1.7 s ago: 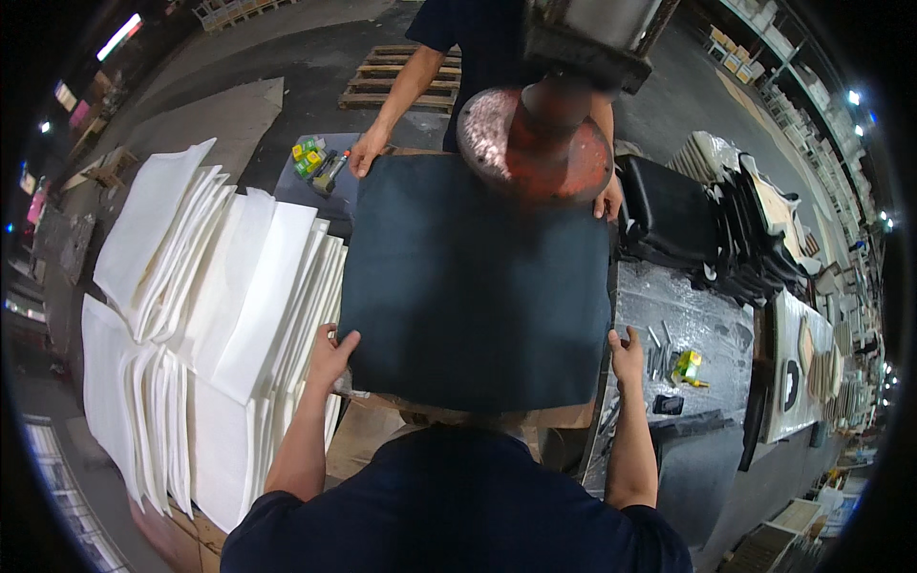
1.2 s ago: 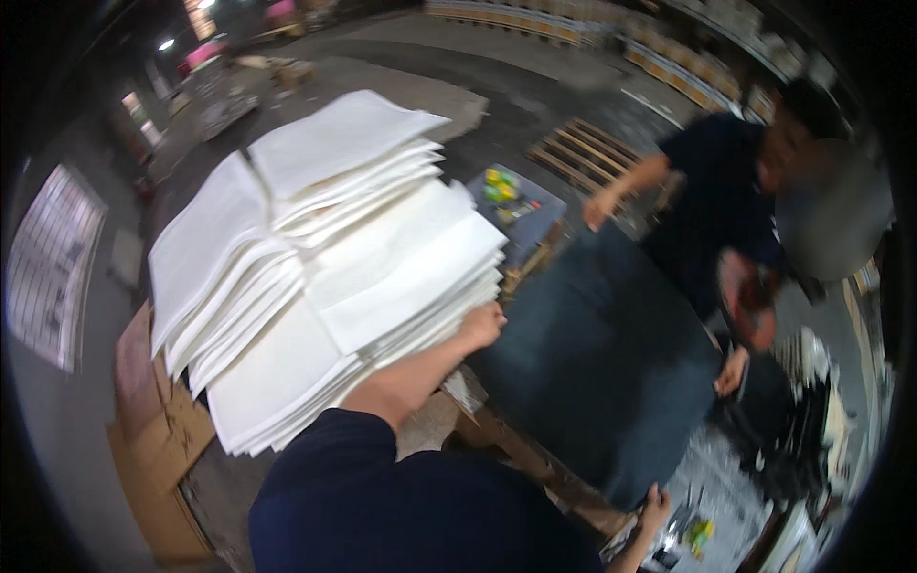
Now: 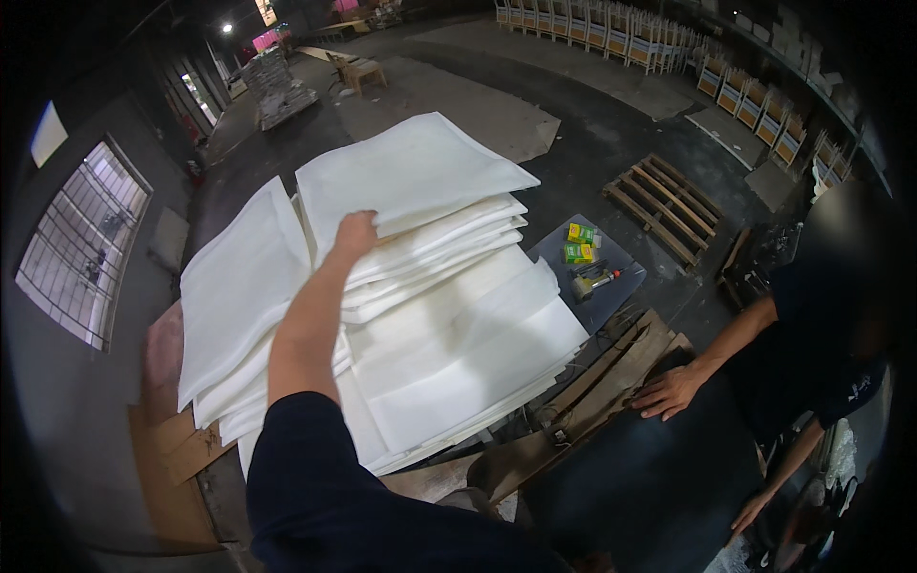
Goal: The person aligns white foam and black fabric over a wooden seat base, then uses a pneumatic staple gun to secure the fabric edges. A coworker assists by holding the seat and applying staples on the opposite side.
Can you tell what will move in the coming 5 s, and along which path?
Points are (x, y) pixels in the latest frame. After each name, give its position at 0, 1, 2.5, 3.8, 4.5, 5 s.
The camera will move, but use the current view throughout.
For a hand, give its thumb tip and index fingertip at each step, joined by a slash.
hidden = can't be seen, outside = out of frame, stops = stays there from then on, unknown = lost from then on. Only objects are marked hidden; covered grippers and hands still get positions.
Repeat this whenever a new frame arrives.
wooden seat base with white foam padding: (408, 175) (418, 199) (468, 371) (678, 481) (685, 510) (673, 507)
left hand: (372, 228)/(377, 211) (394, 251)/(400, 226) (428, 223)/(475, 164) (522, 432)/(537, 438) (595, 456)/(613, 461) (584, 452)/(598, 456)
right hand: (574, 556)/(586, 554) (574, 555)/(587, 554) (538, 464)/(536, 422) outside/(716, 568) outside outside

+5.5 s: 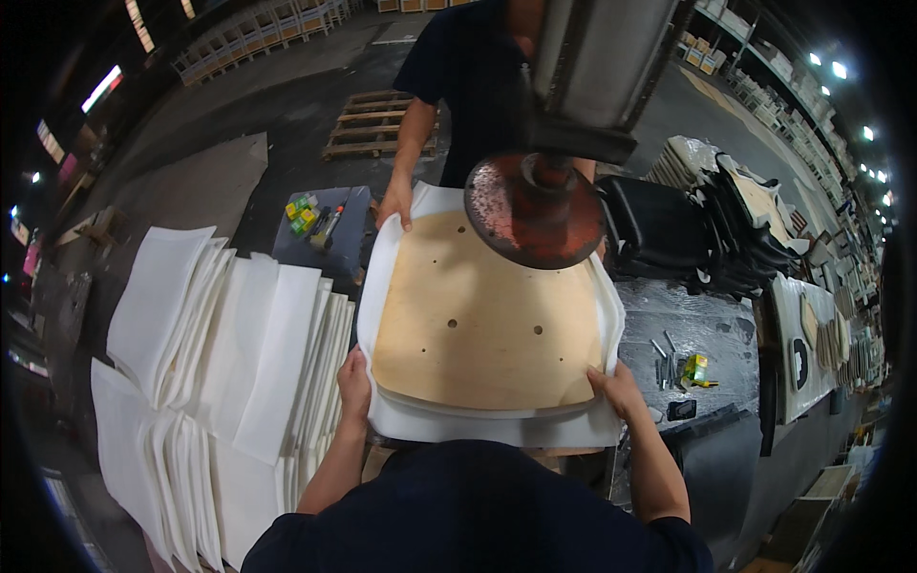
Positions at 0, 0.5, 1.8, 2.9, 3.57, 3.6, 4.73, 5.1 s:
black fabric sheet: hidden hidden (361, 330) (357, 337) (356, 342) (357, 341) (368, 309) (381, 302)
left hand: (357, 346)/(365, 335) (377, 354)/(379, 342) (367, 343)/(370, 345) (366, 341)/(363, 350) (361, 352)/(361, 363) (363, 351)/(362, 362) (366, 338)/(368, 352) (373, 339)/(364, 361)
right hand: (587, 369)/(591, 358) (588, 376)/(601, 368) (606, 359)/(602, 357) stops

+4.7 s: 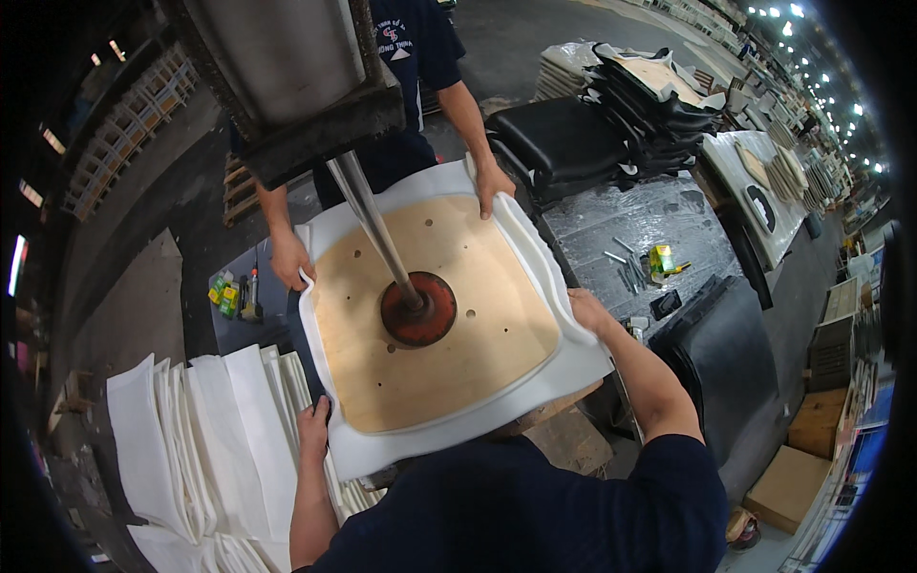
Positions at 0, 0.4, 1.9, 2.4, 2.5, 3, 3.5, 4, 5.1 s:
black fabric sheet: (308, 365) (317, 352) (317, 355) (319, 355) (319, 355) (322, 360) (320, 353) (317, 346) (460, 415)
left hand: (324, 390)/(334, 400) (330, 387)/(335, 410) (412, 363)/(398, 339) (448, 408)/(440, 395) (448, 410)/(440, 397) (453, 418)/(436, 410) (448, 416)/(432, 410) (444, 418)/(431, 409) (436, 416)/(440, 401)
right hand: (556, 293)/(550, 299) (560, 295)/(556, 310) (484, 329)/(476, 297) (490, 390)/(493, 378) (488, 388)/(492, 375) (487, 402)/(490, 385) (481, 400)/(488, 386) (484, 401)/(477, 388) (481, 396)/(484, 380)

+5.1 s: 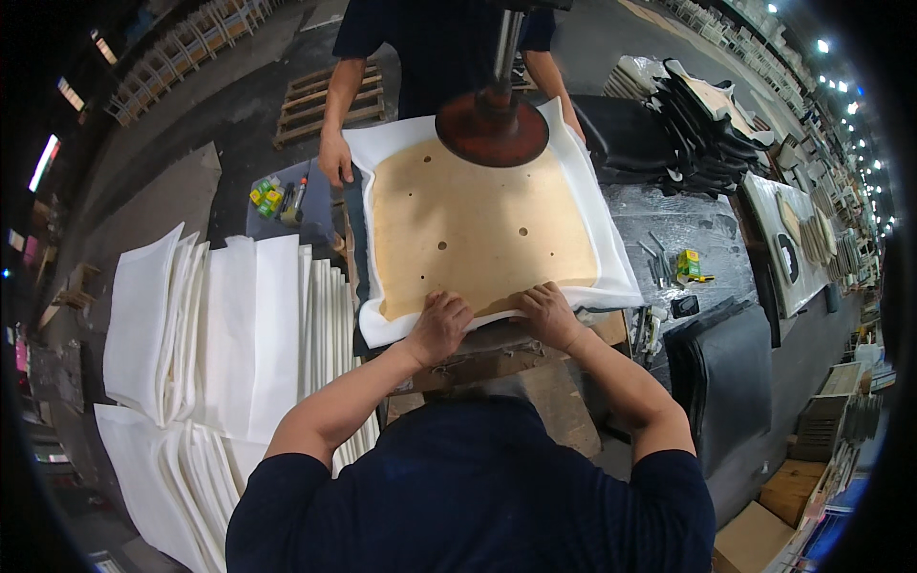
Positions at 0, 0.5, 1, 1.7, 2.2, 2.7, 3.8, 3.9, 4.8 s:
black fabric sheet: (487, 332) (490, 342) (489, 350) (503, 339) (496, 344) (515, 336) (513, 341) (511, 339) (464, 363)
left hand: (462, 331)/(472, 314) (458, 338)/(464, 325) (471, 349)/(476, 347) (481, 338)/(486, 351) (523, 337)/(533, 338) (539, 319)/(552, 337) (555, 323)/(568, 341) (554, 326)/(566, 343) (363, 353)/(354, 345)
right hand: (510, 320)/(517, 305) (518, 323)/(514, 315) (517, 325)/(495, 301) (512, 303)/(477, 281) (518, 316)/(482, 289) (543, 298)/(510, 285) (542, 297)/(507, 287) (544, 299)/(508, 289) (550, 321)/(518, 293)

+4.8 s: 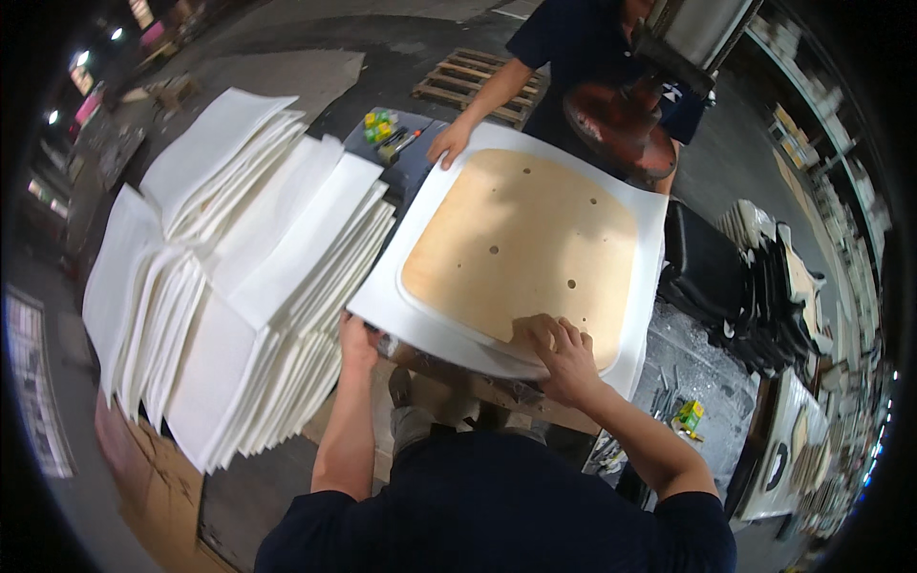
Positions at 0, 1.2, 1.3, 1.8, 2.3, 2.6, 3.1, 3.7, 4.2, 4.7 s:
black fabric sheet: (444, 365) (403, 217) (404, 219) (408, 219) (406, 220) (406, 218) (404, 219) (420, 204) (434, 205) (434, 205)
left hand: (367, 297)/(364, 287) (392, 241)/(392, 247) (393, 240)/(391, 245) (396, 237)/(388, 242) (395, 235)/(387, 238) (397, 236)/(390, 241) (395, 237)/(388, 242) (402, 232)/(401, 241) (398, 213)/(396, 220) (477, 265)/(479, 230)
right hand: (540, 375)/(529, 332) (619, 338)/(613, 343) (618, 337)/(615, 342) (621, 337)/(617, 341) (623, 336)/(617, 339) (624, 341)/(618, 344) (624, 340)/(618, 342) (624, 336)/(619, 341) (625, 332)/(623, 344) (562, 293)/(577, 273)

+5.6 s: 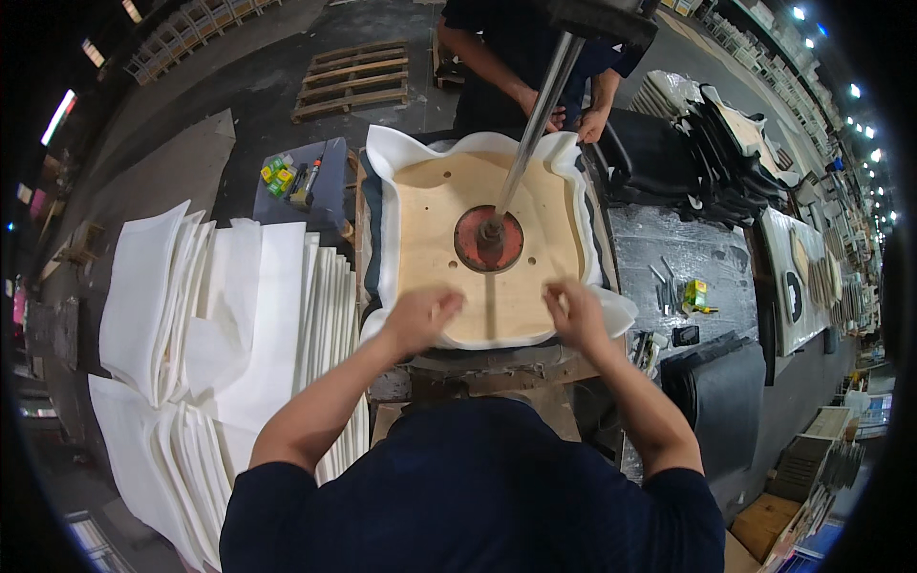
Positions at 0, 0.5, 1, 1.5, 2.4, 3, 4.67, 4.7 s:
black fabric sheet: (372, 236) (366, 228) (369, 217) (367, 234) (368, 241) (368, 244) (403, 237) (401, 238)
left hand: (457, 309)/(459, 302) (473, 344)/(460, 331) (502, 324)/(495, 315) (464, 375)/(461, 367) (385, 341)/(387, 346) (393, 344)/(387, 364) (573, 330)/(590, 347) (573, 329)/(591, 346)
right hand: (544, 297)/(547, 285) (502, 340)/(500, 331) (493, 324)/(494, 321) (555, 347)/(553, 338) (397, 355)/(385, 370) (399, 337)/(387, 359) (600, 323)/(606, 342) (598, 320)/(605, 343)

